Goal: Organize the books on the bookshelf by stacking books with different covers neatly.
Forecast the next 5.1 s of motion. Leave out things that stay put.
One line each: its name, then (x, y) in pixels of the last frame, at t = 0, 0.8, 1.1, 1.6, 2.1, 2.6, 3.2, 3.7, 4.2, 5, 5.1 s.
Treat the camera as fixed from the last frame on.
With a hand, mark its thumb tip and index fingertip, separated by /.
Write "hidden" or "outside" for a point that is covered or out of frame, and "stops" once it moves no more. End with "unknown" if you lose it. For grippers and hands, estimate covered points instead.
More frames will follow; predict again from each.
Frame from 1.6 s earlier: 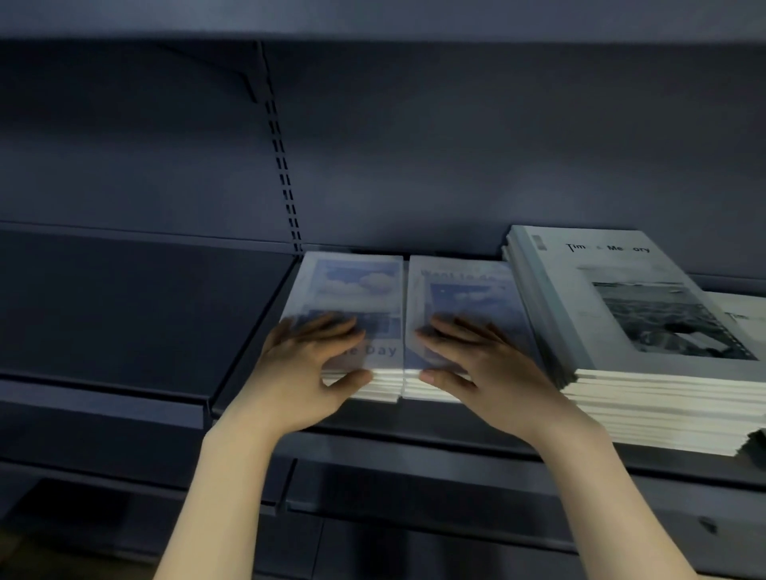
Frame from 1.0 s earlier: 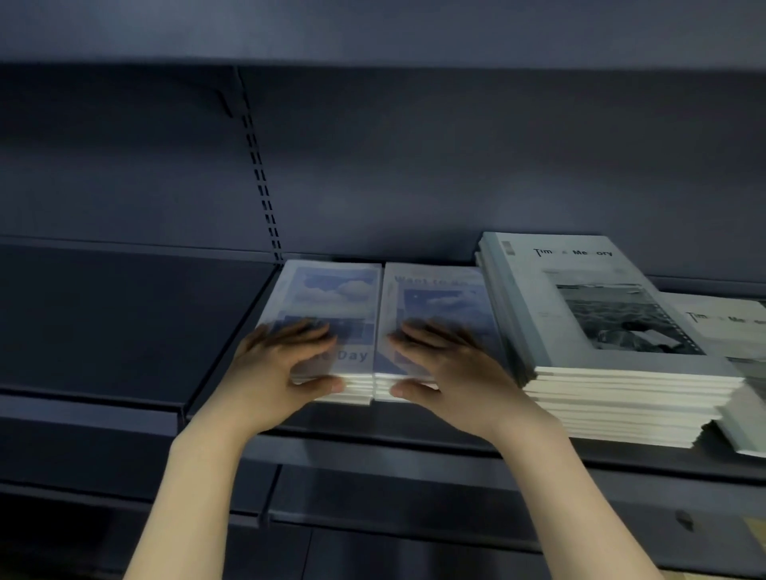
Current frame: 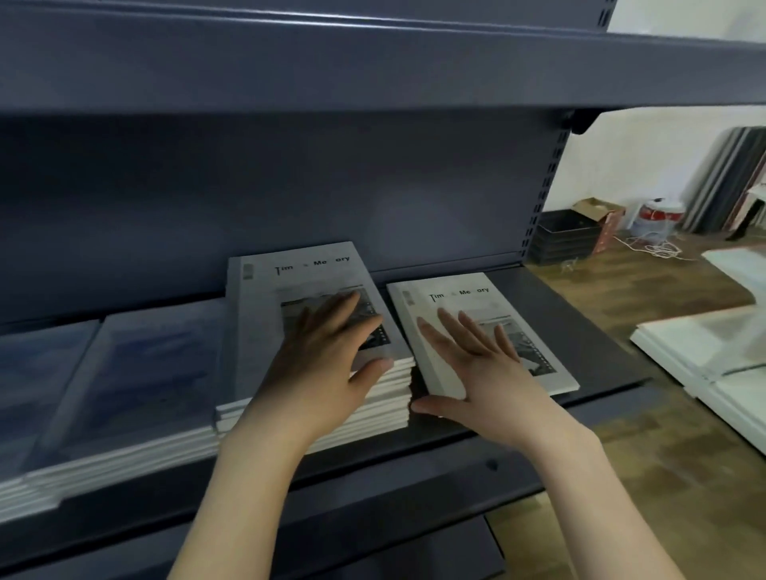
grey Time Memory notebook: (481, 329) (481, 325) (487, 319) (509, 309) (511, 301) (511, 299) (509, 299) (501, 280) (478, 231) (297, 277) (308, 296)
blue Want to do notebook: hidden (487, 385) (487, 385) (487, 385) (482, 315) (484, 310) (484, 318) (490, 281) (398, 219) (121, 300) (115, 298)
left hand: (392, 346)/(385, 294) (435, 362)/(409, 325) (463, 363)/(464, 348) (489, 370)/(470, 337) (466, 387)/(492, 355) (458, 350)/(467, 321) (466, 359)/(461, 325) (472, 313)/(465, 312) (300, 272)/(328, 184) (30, 395)/(55, 302) (24, 394)/(43, 306)
right hand: (413, 399)/(421, 312) (487, 395)/(464, 348) (497, 359)/(461, 317) (536, 339)/(494, 301) (537, 335)/(500, 296) (535, 333)/(497, 296) (534, 334)/(497, 296) (553, 324)/(517, 278) (545, 301)/(509, 228) (311, 344)/(249, 301) (307, 361)/(246, 323)

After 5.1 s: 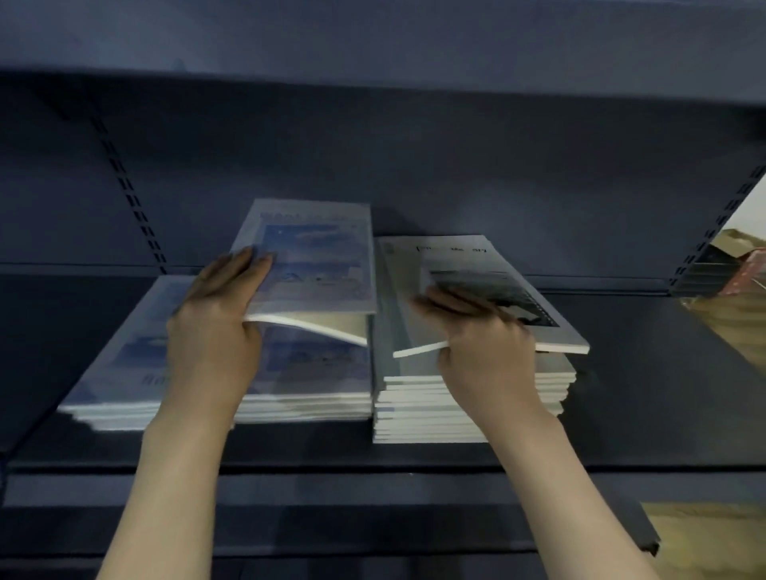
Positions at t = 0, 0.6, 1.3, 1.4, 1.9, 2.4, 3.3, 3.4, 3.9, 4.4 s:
grey Time Memory notebook: (469, 289) (453, 292) (457, 294) (457, 294) (457, 294) (457, 294) (472, 303) (471, 303) (466, 303) (464, 304)
blue Want to do notebook: (309, 261) (300, 267) (309, 326) stops
stack of grey notebooks: (431, 380) (431, 380) (431, 380) (431, 380) (431, 380) (431, 380) (455, 380) stops
left hand: (231, 330)/(257, 258) (225, 335)/(252, 269) (289, 386)/(286, 317) (305, 398)/(291, 318) (304, 399)/(294, 313) (448, 373)/(413, 299) (440, 374)/(400, 316) (439, 374)/(401, 318) (421, 379)/(389, 315) (420, 380)/(387, 313)
right hand: (463, 354)/(414, 305) (403, 381)/(396, 314) (375, 384)/(360, 343) (377, 384)/(358, 340) (377, 398)/(358, 322) (488, 376)/(509, 274) (499, 374)/(509, 308) (500, 374)/(511, 309) (495, 380)/(511, 304) (497, 381)/(511, 305)

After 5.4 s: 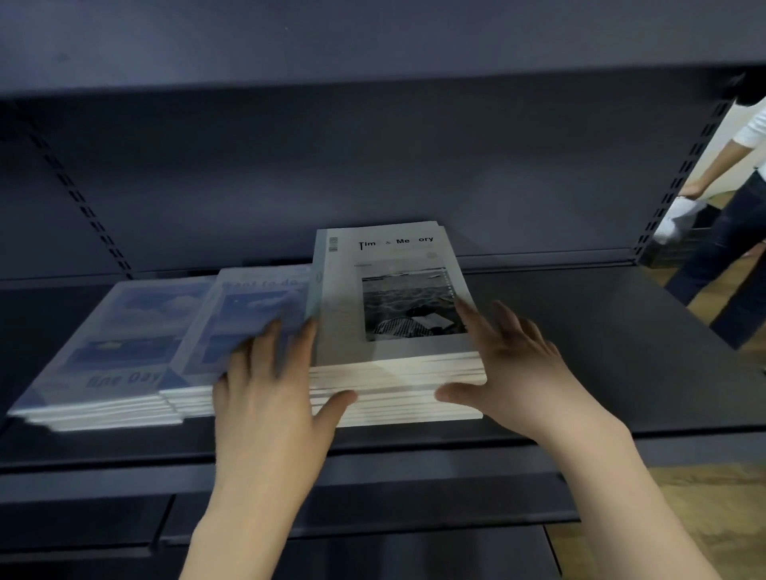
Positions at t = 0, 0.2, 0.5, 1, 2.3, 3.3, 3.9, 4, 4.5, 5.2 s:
left hand: (343, 405)/(303, 341) (324, 434)/(286, 437) (341, 420)/(304, 418) (345, 384)/(311, 389) (333, 386)/(314, 398) (337, 391)/(312, 390) (328, 383)/(307, 407) (329, 384)/(308, 408) (330, 383)/(310, 405) (345, 387)/(307, 405)
right hand: (431, 380)/(458, 277) (451, 385)/(489, 301) (448, 386)/(491, 379) (448, 382)/(508, 381) (460, 386)/(511, 396) (458, 380)/(507, 371) (461, 384)/(473, 351) (463, 384)/(474, 349) (460, 383)/(465, 343) (464, 380)/(464, 352)

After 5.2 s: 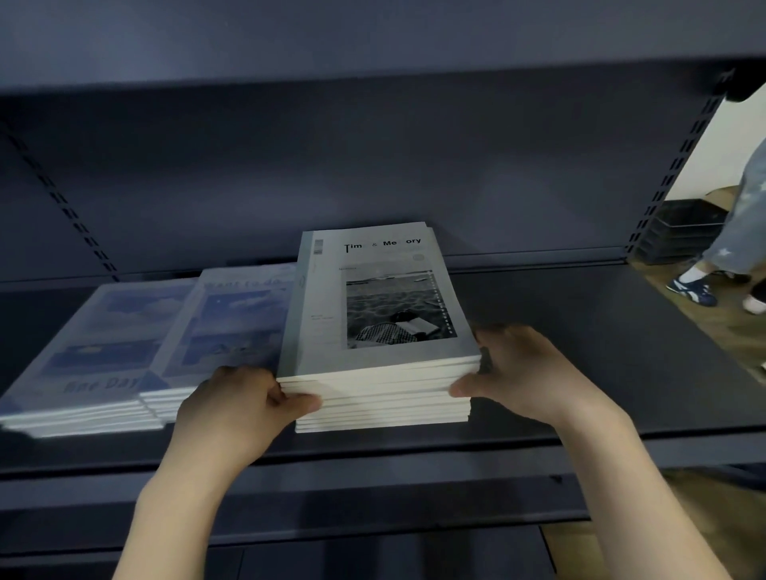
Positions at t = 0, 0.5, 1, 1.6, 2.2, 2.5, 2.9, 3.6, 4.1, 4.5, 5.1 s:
left hand: (326, 392)/(286, 410) (316, 247)/(291, 255) (354, 254)/(319, 246) (355, 248)/(323, 241) (355, 242)/(314, 226) (361, 245)/(314, 236) (371, 244)/(338, 224) (358, 267)/(326, 245) (340, 292)/(313, 270) (367, 371)/(314, 307) (329, 409)/(296, 410)
right hand: (446, 384)/(447, 355) (422, 269)/(438, 278) (404, 257)/(422, 248) (396, 247)/(419, 242) (394, 249)/(420, 245) (393, 248)/(419, 244) (391, 243)/(403, 225) (402, 255)/(421, 250) (392, 287)/(420, 251) (398, 338)/(448, 273) (439, 405)/(460, 374)

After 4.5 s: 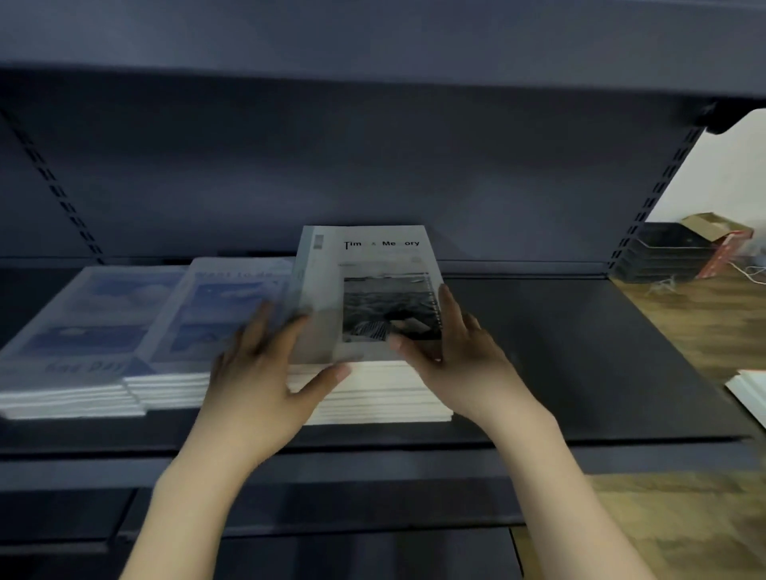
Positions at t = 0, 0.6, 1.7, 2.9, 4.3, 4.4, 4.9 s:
stack of grey notebooks: (372, 365) (368, 365) (372, 357) (367, 348) stops
left hand: (359, 366)/(308, 300) (317, 402)/(283, 403) (295, 402)/(270, 419) (301, 379)/(264, 425) (347, 366)/(314, 312) (349, 364)/(323, 313) (347, 374)/(331, 311)
right hand: (390, 336)/(441, 276) (425, 404)/(446, 374) (420, 407)/(457, 382) (410, 383)/(458, 371) (411, 368)/(434, 291) (409, 379)/(413, 305) (409, 381)/(424, 295)

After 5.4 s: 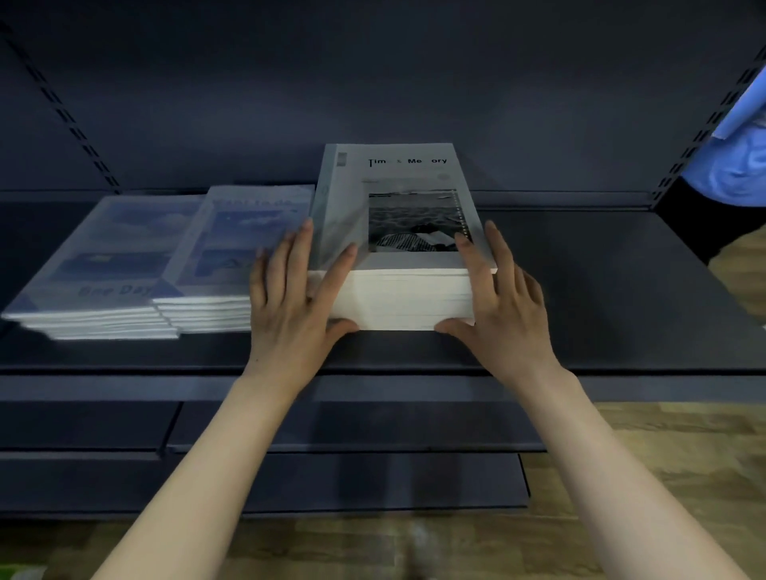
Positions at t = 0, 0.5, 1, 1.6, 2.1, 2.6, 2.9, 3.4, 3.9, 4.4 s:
stack of grey notebooks: (400, 275) (400, 275) (393, 277) (388, 276) (388, 276) (417, 276) (431, 269) (420, 266) (425, 271) (404, 276)
left hand: (351, 323)/(343, 240) (368, 306)/(350, 243) (341, 266)/(339, 244) (348, 271)/(345, 246) (342, 273)/(342, 241) (396, 243)/(356, 212) (518, 278)/(464, 207) (501, 267)/(480, 217) (531, 245)/(468, 211) (496, 203)/(446, 160)
right hand: (437, 327)/(466, 235) (445, 332)/(471, 251) (439, 274)/(467, 242) (430, 269)/(457, 232) (426, 270)/(456, 241) (455, 287)/(480, 215) (488, 314)/(489, 234) (457, 315)/(458, 270) (475, 304)/(460, 287) (481, 235)/(468, 211)

